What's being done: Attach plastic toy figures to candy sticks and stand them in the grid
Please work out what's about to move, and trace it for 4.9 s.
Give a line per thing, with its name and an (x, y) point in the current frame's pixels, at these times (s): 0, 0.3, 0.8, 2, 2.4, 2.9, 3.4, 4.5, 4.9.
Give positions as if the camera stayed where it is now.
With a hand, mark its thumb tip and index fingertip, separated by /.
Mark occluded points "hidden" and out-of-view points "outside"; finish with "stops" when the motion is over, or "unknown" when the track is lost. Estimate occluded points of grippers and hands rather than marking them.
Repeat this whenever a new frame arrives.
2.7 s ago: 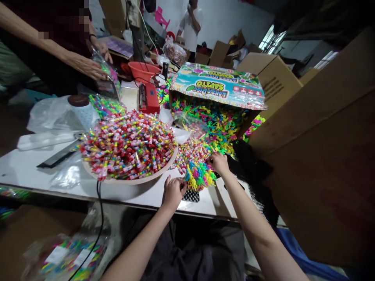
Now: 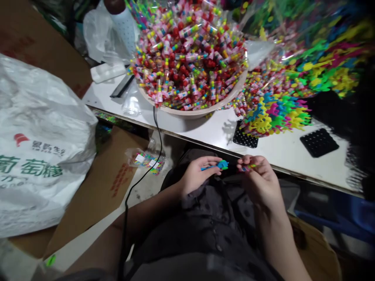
blue plastic toy figure: (218, 165) (219, 168) (224, 170) (222, 175) (221, 177) (220, 178) (221, 168) (349, 157) (314, 146)
candy stick with red tip: (248, 167) (250, 166) (258, 168) (251, 174) (252, 180) (250, 181) (241, 176) (300, 160) hidden
black grid holding toy candy sticks: (253, 131) (253, 131) (253, 131) (253, 131) (253, 131) (253, 131) (253, 131) (279, 130) (280, 128)
left hand: (221, 169)/(222, 161) (224, 173)/(224, 162) (227, 174)/(230, 165) (224, 178)/(228, 170) (225, 181)/(227, 172) (224, 183)/(226, 174) (227, 152)/(233, 159) (253, 160)/(269, 146) (253, 159)/(268, 141)
right hand: (242, 169)/(252, 166) (250, 169)/(256, 162) (258, 168)/(262, 165) (249, 174)/(257, 172) (248, 180)/(257, 178) (245, 182)/(254, 180) (240, 180)/(241, 176) (298, 162)/(300, 158) (284, 145)/(283, 146)

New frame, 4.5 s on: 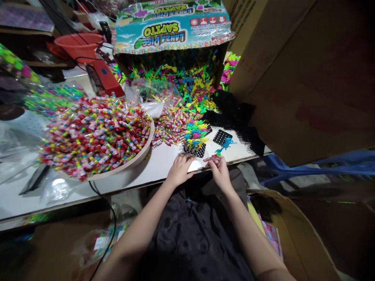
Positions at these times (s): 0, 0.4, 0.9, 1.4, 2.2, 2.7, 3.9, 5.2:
blue plastic toy figure: (224, 146) (214, 146) (203, 148) (200, 148) (199, 149) hidden hidden hidden
black grid holding toy candy sticks: (195, 144) (195, 143) (194, 143) (194, 142) (193, 144) (188, 149) stops
left hand: (194, 173)/(196, 157) (194, 172)/(193, 155) (193, 172)/(194, 156) (192, 171)/(194, 157) (192, 170)/(194, 157) (187, 162)/(184, 158) (179, 159)/(178, 155) (156, 177)/(166, 172)
right hand: (210, 161)/(211, 158) (202, 153)/(203, 153) (197, 152)/(199, 153) (196, 153)/(198, 153) (195, 152)/(198, 152) (192, 161)/(189, 157) (202, 165)/(195, 163) (198, 99)/(197, 96)

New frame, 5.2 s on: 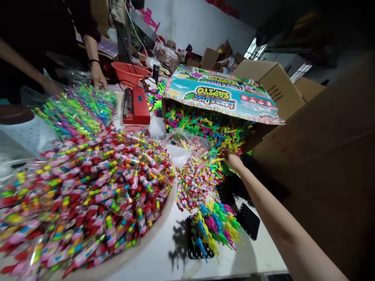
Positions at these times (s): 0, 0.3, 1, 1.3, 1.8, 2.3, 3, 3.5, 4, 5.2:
pink plastic toy figure: hidden (239, 158) outside outside outside outside outside outside outside outside
yellow plastic toy figure: hidden (244, 155) outside outside outside outside outside outside outside outside
left hand: (145, 263)/(159, 248) outside outside outside outside outside outside outside outside outside
right hand: (223, 158)/(223, 155) (241, 154)/(241, 157) outside outside outside outside outside outside outside outside

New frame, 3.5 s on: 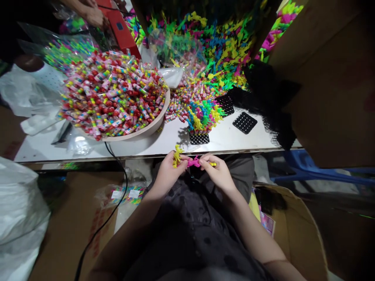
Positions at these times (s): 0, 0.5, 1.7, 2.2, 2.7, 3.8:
pink plastic toy figure: (193, 162) (192, 162) (193, 161) (195, 161) (198, 161) (203, 161)
candy stick with yellow end: (209, 164) (206, 168) (208, 166) (212, 166) (219, 171) (221, 167)
left hand: (189, 160)/(186, 158) (191, 160)/(184, 152) (184, 156)/(180, 155) (185, 158)/(181, 156) (189, 161)/(186, 157) (195, 160)/(187, 161)
right hand: (200, 160)/(200, 166) (198, 163)/(196, 168) (199, 162)/(200, 169) (202, 161)/(202, 168) (210, 165)/(208, 165) (211, 161)/(210, 160)

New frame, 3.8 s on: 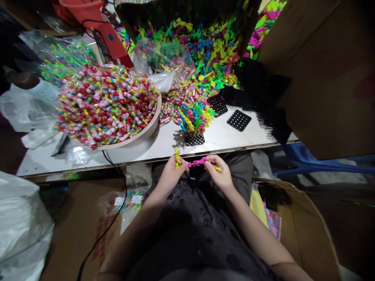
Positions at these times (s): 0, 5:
pink plastic toy figure: (197, 162) (145, 70)
right hand: (205, 161)/(204, 161) (146, 80)/(165, 102)

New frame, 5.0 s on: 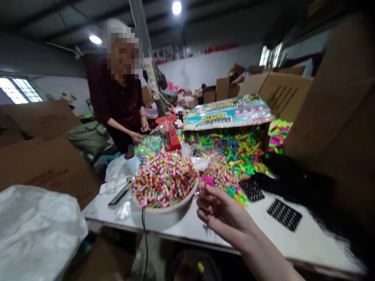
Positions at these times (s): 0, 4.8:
pink plastic toy figure: (206, 181) (236, 182)
right hand: (208, 187)/(213, 196) (236, 183)/(237, 190)

